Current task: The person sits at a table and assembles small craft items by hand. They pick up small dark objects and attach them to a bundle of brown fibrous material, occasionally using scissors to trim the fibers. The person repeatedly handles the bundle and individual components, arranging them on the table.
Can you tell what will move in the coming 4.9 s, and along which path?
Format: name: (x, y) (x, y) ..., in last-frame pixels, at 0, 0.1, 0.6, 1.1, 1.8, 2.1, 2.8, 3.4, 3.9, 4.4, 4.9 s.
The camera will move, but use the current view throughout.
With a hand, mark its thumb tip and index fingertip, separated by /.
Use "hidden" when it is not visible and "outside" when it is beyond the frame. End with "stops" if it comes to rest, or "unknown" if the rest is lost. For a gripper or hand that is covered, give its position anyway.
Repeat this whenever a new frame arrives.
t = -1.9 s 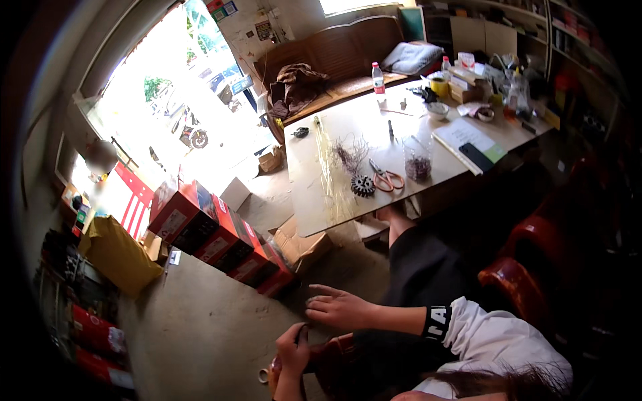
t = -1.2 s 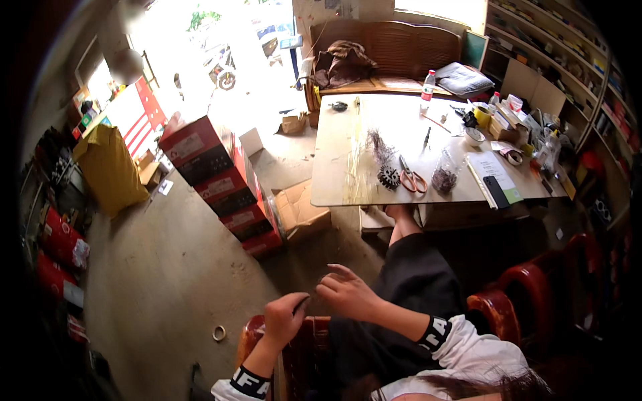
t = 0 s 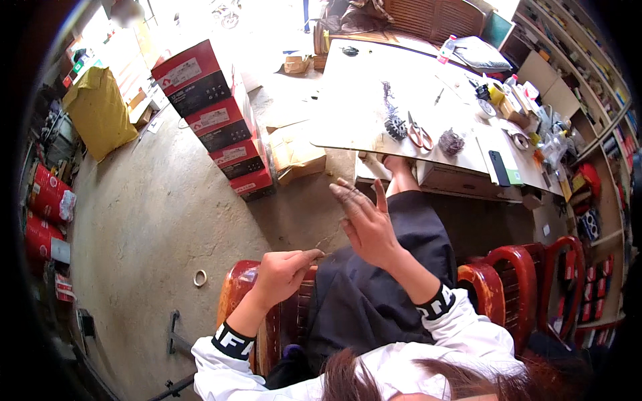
small coil of copper wire: (347, 197) (341, 202) (337, 229) (372, 257) (608, 211) (585, 242) (474, 183) (490, 168) (430, 283) (453, 212) (465, 207)
left hand: (308, 263)/(316, 254) (303, 259)/(311, 251) (313, 263)/(320, 252) (326, 271)/(331, 263) (473, 208)/(484, 206) (493, 190)/(483, 199) (485, 163)/(490, 170) (465, 181)/(459, 196) (429, 149)/(426, 165) (349, 138)/(354, 151) (334, 144)/(334, 139)
right hand: (347, 216)/(341, 186) (346, 222)/(334, 201) (344, 248)/(327, 237) (376, 263)/(379, 256) (623, 217)/(615, 227) (607, 259)/(593, 262) (458, 189)/(451, 189) (500, 164)/(488, 163) (431, 289)/(435, 281) (471, 222)/(475, 219) (484, 213)/(484, 210)

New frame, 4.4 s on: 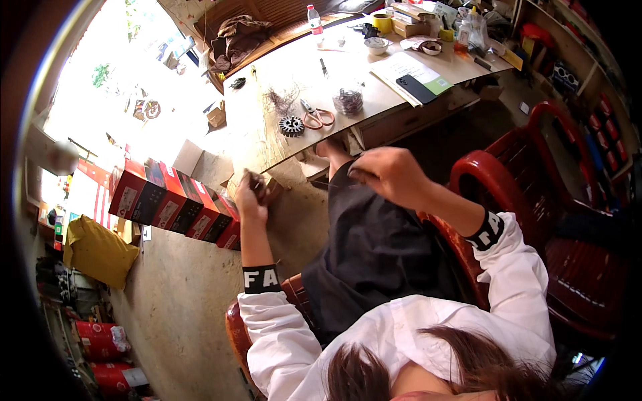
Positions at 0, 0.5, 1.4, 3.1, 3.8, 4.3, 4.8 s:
small coil of copper wire: (355, 172) (369, 158) (376, 188) (349, 207) (356, 204) (347, 172) (342, 151)
left hand: (246, 169)/(253, 177) (240, 181)/(239, 177) (357, 202)/(360, 196) (344, 208)/(341, 208) (340, 211)/(343, 205) (349, 198)/(345, 191) (341, 185)/(340, 176)
right hand: (357, 178)/(362, 172) (372, 159)/(373, 154) (386, 189)/(371, 193) (351, 226)/(353, 196) (360, 221)/(364, 209) (357, 213)/(347, 176) (346, 171)/(335, 153)

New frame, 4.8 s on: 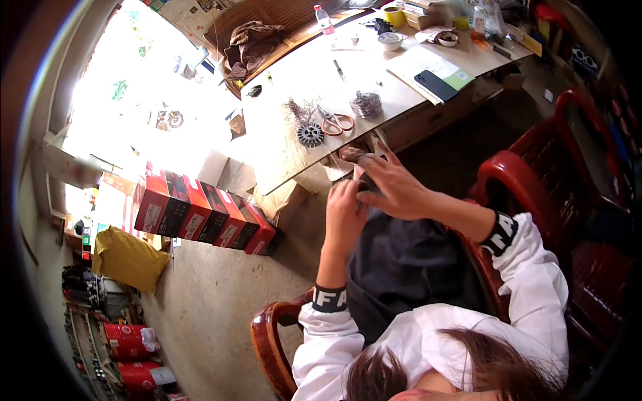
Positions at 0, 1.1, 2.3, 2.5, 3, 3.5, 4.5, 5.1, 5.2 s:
tangled bundle of brown wire: (301, 110) (293, 112) (209, 230) (199, 238) (167, 257) (174, 253) (183, 252) (188, 249) (189, 252)
small coil of copper wire: (361, 162) (339, 38) (407, 39) (390, 38) (427, 221) (264, 79) (250, 166) (278, 307) (275, 307)
left hand: (363, 196)/(361, 187) (294, 112)/(289, 116) (226, 236)/(215, 235) (221, 238)/(208, 235) (194, 251)/(185, 248) (202, 246)/(187, 250) (206, 246)/(190, 252) (209, 243)/(196, 245) (204, 244)/(193, 244)
right hand: (365, 185)/(354, 166) (354, 29)/(343, 36) (412, 54)/(410, 38) (380, 82)/(386, 49) (418, 227)/(423, 224) (273, 132)/(271, 51) (251, 216)/(246, 163) (281, 313)/(282, 306) (277, 316)/(278, 312)

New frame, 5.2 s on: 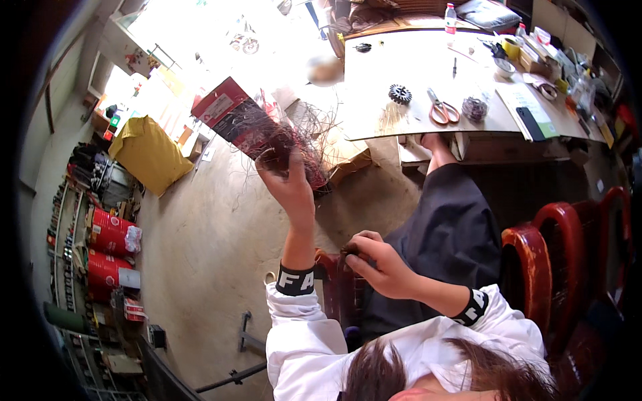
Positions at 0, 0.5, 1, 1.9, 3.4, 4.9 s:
tangled bundle of brown wire: (286, 146) (288, 150) (324, 162) (332, 163) (310, 149) (371, 108)
small coil of copper wire: (350, 250) (385, 179) (367, 138) (359, 180) (384, 190) (499, 189)
left hand: (294, 150)/(278, 146) (302, 153)/(281, 148) (315, 158)/(321, 149) (315, 159)/(336, 157) (324, 156)/(311, 142) (369, 116)/(358, 110)
right hand: (350, 260)/(349, 257) (398, 190)/(381, 173) (368, 165)/(367, 151) (360, 175)/(351, 173) (377, 198)/(380, 196) (504, 182)/(497, 185)

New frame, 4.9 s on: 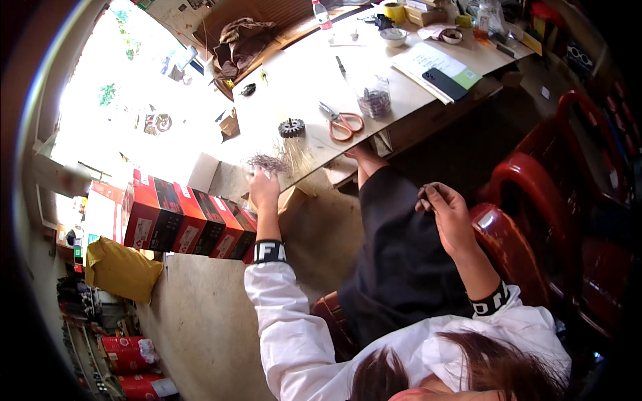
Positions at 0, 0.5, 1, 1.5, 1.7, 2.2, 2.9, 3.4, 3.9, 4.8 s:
small coil of copper wire: (425, 197) (355, 286) (357, 243) (340, 276) (341, 298) (343, 250) (348, 281) (338, 285) (318, 267) (310, 273)
left hand: (270, 171)/(259, 169) (334, 278)/(347, 256) (331, 273)/(337, 257) (326, 291)/(329, 284) (320, 285)/(325, 277) (329, 278)/(334, 268) (352, 297)/(341, 269) (346, 290)/(341, 269) (328, 277)/(320, 256) (315, 282)/(312, 267)
right hand: (428, 187)/(421, 194) (366, 276)/(353, 286) (368, 253)/(353, 236) (358, 283)/(340, 276) (356, 302)/(341, 297) (368, 271)/(334, 243) (356, 286)/(346, 280) (351, 289)/(341, 284) (351, 270)/(345, 254) (324, 281)/(316, 262)

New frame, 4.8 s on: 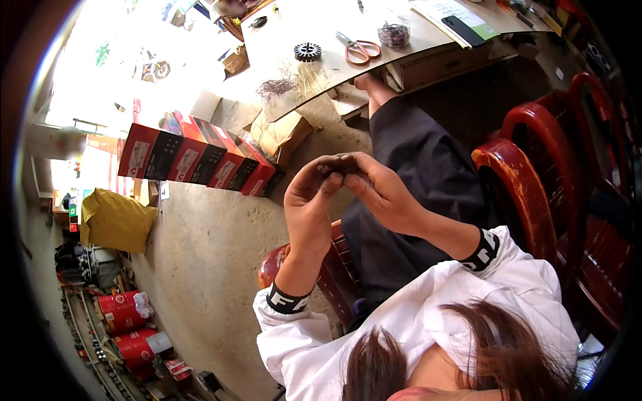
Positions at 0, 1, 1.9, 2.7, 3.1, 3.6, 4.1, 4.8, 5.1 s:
small coil of copper wire: (331, 168) (350, 183) (347, 169) (328, 160) (340, 166) (337, 158) (334, 158) (324, 153) (331, 161)
left hand: (337, 177)/(334, 160) (340, 191)/(347, 176) (334, 176)/(338, 152) (319, 167)/(321, 157) (327, 174)/(329, 161) (323, 169)/(320, 148) (320, 171)/(319, 155) (312, 169)/(307, 151) (326, 171)/(323, 155)
right hand: (347, 178)/(337, 160) (356, 180)/(366, 187) (369, 172)/(363, 167) (353, 163)/(352, 159) (349, 155)/(344, 148) (342, 161)/(337, 153) (341, 166)/(336, 158) (335, 172)/(334, 163) (341, 162)/(343, 153)

